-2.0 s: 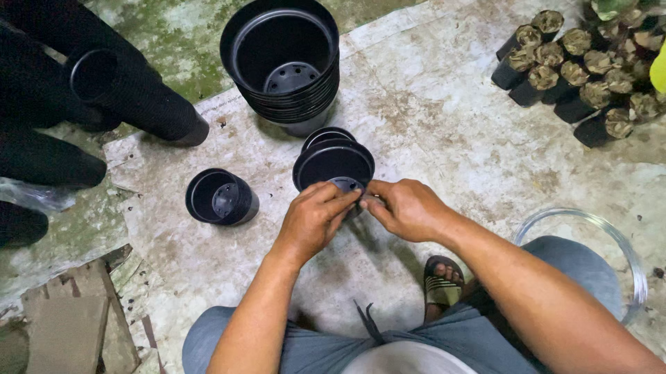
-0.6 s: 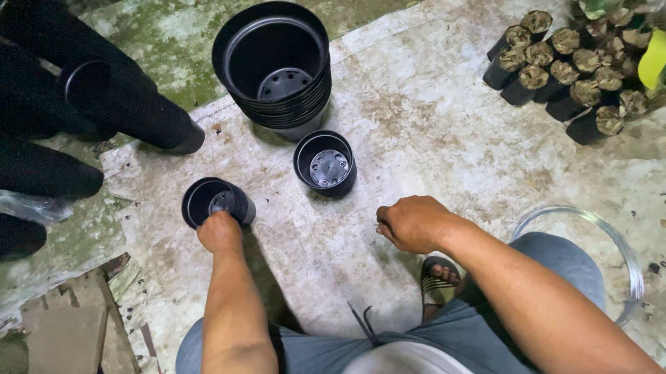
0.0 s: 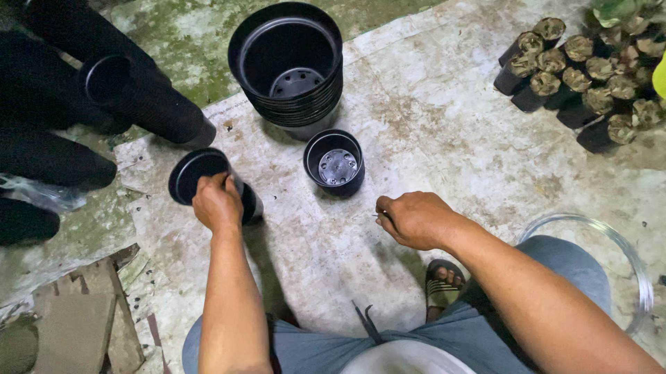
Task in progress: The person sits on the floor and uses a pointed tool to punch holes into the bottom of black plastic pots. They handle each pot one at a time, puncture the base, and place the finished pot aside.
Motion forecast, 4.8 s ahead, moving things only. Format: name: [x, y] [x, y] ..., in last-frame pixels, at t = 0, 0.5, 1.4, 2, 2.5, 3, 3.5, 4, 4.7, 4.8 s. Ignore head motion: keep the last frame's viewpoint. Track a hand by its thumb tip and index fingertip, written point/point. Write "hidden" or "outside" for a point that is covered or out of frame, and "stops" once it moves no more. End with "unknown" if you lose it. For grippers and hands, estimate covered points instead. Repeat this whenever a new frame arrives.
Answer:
small black plastic pot: [204, 180] [333, 174] [331, 178] [326, 169] [303, 163] [361, 174] [395, 187] [388, 188] [342, 180] [339, 180]
pointed awl tool: [385, 215] [366, 192] [366, 193] [363, 195] [399, 182] [415, 150] [432, 138] [431, 132] [373, 197] [373, 197]
left hand: [231, 179]/[227, 176] [329, 186]/[328, 172] [340, 193]/[339, 180] [349, 201]/[353, 187] [317, 189]/[321, 176] [388, 224]/[390, 201] [364, 238]/[379, 228] [373, 238]/[384, 232] [342, 193]/[341, 183] [343, 194]/[342, 184]
right hand: [378, 221]/[384, 214] [352, 195]/[352, 181] [355, 196]/[355, 186] [354, 198]/[362, 190] [385, 184]/[378, 181] [394, 158]/[397, 157] [412, 149]/[414, 148] [422, 127]/[409, 137] [359, 199]/[361, 188] [360, 198]/[361, 189]

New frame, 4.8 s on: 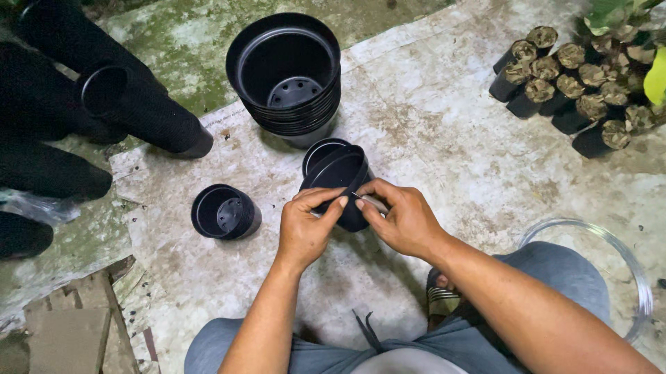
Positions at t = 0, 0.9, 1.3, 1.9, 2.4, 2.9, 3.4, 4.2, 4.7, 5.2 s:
small black plastic pot: [339, 187] [332, 180] [334, 180] [326, 168] [350, 185] [388, 188] [364, 171] [355, 171] [345, 184] [342, 186]
pointed awl tool: [373, 204] [374, 208] [376, 203] [398, 206] [407, 163] [427, 138] [422, 156] [425, 150] [381, 201] [372, 204]
left hand: [343, 201]/[342, 190] [353, 214]/[359, 201] [359, 215]/[364, 200] [342, 213]/[353, 194] [385, 229]/[391, 205] [372, 241]/[388, 229] [362, 225]/[373, 212] [358, 221]/[365, 211] [344, 195]/[344, 185] [347, 197]/[347, 187]
right hand: [360, 204]/[361, 195] [363, 212]/[374, 206] [367, 209]/[375, 203] [390, 212]/[375, 213] [387, 169]/[387, 165] [408, 143]/[407, 144] [401, 167]/[404, 157] [410, 150]/[409, 156] [368, 203]/[367, 190] [360, 208]/[362, 199]

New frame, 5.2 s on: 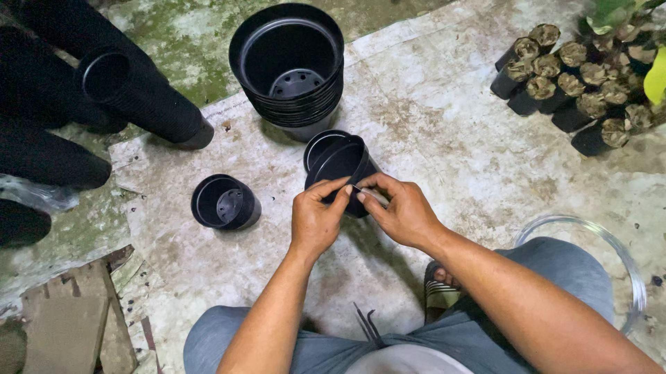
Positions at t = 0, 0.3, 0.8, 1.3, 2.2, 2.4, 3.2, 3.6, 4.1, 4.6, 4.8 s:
small black plastic pot: [344, 177] [343, 176] [341, 177] [348, 179] [344, 150] stops
small black plastic pot: [225, 203] [225, 203] [225, 203] [225, 203] [225, 203] [225, 203] [225, 204] [254, 148] [361, 167] [353, 166] [348, 166]
pointed awl tool: [374, 195] [374, 195] [376, 198] [387, 206] [415, 192] [414, 192] [402, 193] [394, 187] [377, 189] stops
left hand: [349, 188]/[350, 178] [352, 188]/[350, 177] [360, 203]/[365, 186] [368, 214]/[376, 195] [318, 179]/[308, 156] [252, 189]/[232, 177] [234, 212]/[234, 214] [256, 160]/[251, 153] [348, 183]/[347, 171] [349, 186]/[348, 175] [350, 188]/[351, 177]
right hand: [362, 198]/[363, 190] [361, 196]/[362, 187] [367, 201]/[375, 193] [380, 212]/[388, 204] [406, 199]/[393, 184] [405, 199]/[393, 184] [396, 200]/[389, 190] [384, 193]/[379, 183] [362, 191]/[364, 180] stops

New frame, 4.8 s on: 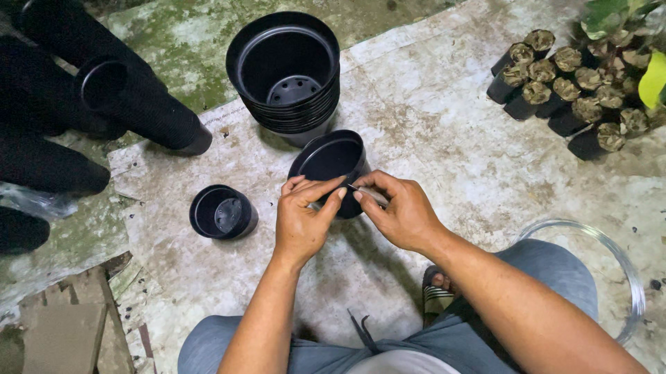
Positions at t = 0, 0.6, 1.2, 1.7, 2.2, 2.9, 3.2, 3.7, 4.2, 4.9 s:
small black plastic pot: [331, 172] [331, 169] [345, 164] [391, 189] [342, 179] [336, 177] [331, 179] [328, 176] [308, 160] [400, 205]
pointed awl tool: [370, 194] [370, 194] [405, 155] [435, 139] [383, 185] [370, 198] [369, 198] [366, 199] [412, 153] [416, 148]
left hand: [343, 192]/[344, 181] [343, 202]/[352, 189] [370, 207]/[378, 188] [365, 241]/[377, 230] [341, 190]/[340, 179] [345, 193]/[344, 182] [345, 195]/[347, 183] [348, 206]/[356, 191] [335, 197]/[343, 182] [372, 256]/[384, 248]
right hand: [357, 196]/[359, 187] [361, 201]/[366, 194] [380, 166]/[392, 167] [413, 159]/[413, 154] [375, 190]/[373, 176] [359, 201]/[358, 189] [358, 200]/[356, 189] [358, 203]/[364, 195] [393, 154]/[400, 164] [399, 161]/[403, 159]

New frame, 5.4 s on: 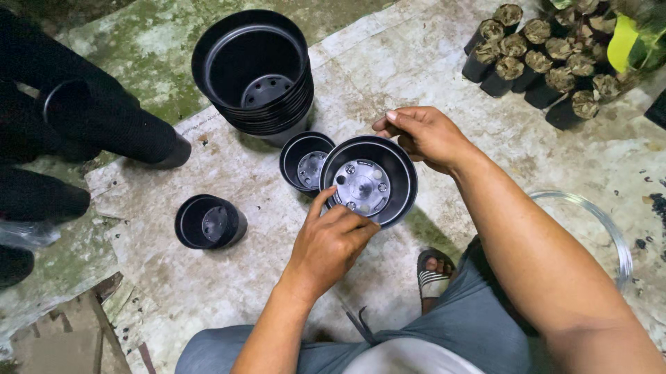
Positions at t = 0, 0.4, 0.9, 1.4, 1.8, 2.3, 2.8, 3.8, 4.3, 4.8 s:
small black plastic pot: [367, 183] [358, 176] [320, 161] [306, 160] [317, 179] [316, 179] [314, 182] [298, 155] [301, 160] [301, 160]
pointed awl tool: [399, 125] [399, 121] [398, 143] [381, 172] [355, 192] [355, 193] [355, 198] [378, 188] [373, 189] [368, 193]
left hand: [365, 238]/[376, 228] [361, 228]/[368, 222] [341, 207]/[346, 198] [332, 192]/[333, 183] [331, 189]/[329, 180] [332, 191]/[331, 182] [341, 204]/[343, 190] [308, 187]/[300, 165] [231, 235]/[229, 238] [222, 232]/[224, 236]
right hand: [392, 114]/[379, 128] [394, 113]/[381, 120] [388, 143]/[378, 138] [364, 173]/[362, 165] [342, 194]/[342, 185] [344, 196]/[344, 189] [347, 203]/[353, 199] [364, 194]/[370, 192] [360, 195]/[371, 192] [360, 199]/[366, 195]

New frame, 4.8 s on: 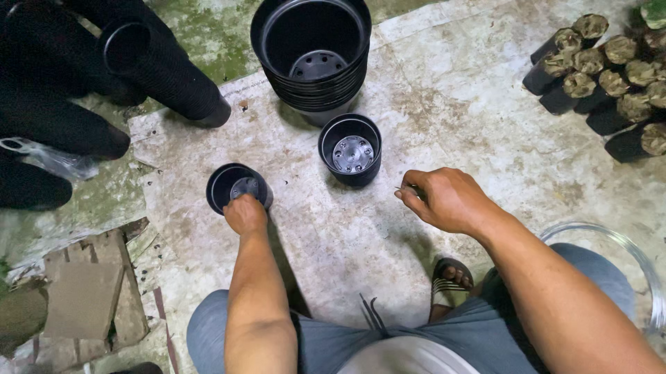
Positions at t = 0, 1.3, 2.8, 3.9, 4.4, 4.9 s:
small black plastic pot: [237, 189] [367, 163] [346, 155] [428, 177] [379, 173] [382, 166]
pointed awl tool: [410, 191] [396, 179] [415, 183] [473, 123] [402, 175] [395, 184]
left hand: [249, 199]/[250, 203] [367, 174]/[367, 161] [359, 183]/[363, 169] [391, 227]/[402, 220] [358, 170]/[361, 156] [371, 177]/[372, 163]
right hand: [401, 195]/[406, 192] [383, 179]/[384, 168] [404, 188]/[390, 183] [442, 144]/[452, 141] [392, 181]/[392, 164] [383, 187]/[385, 174]

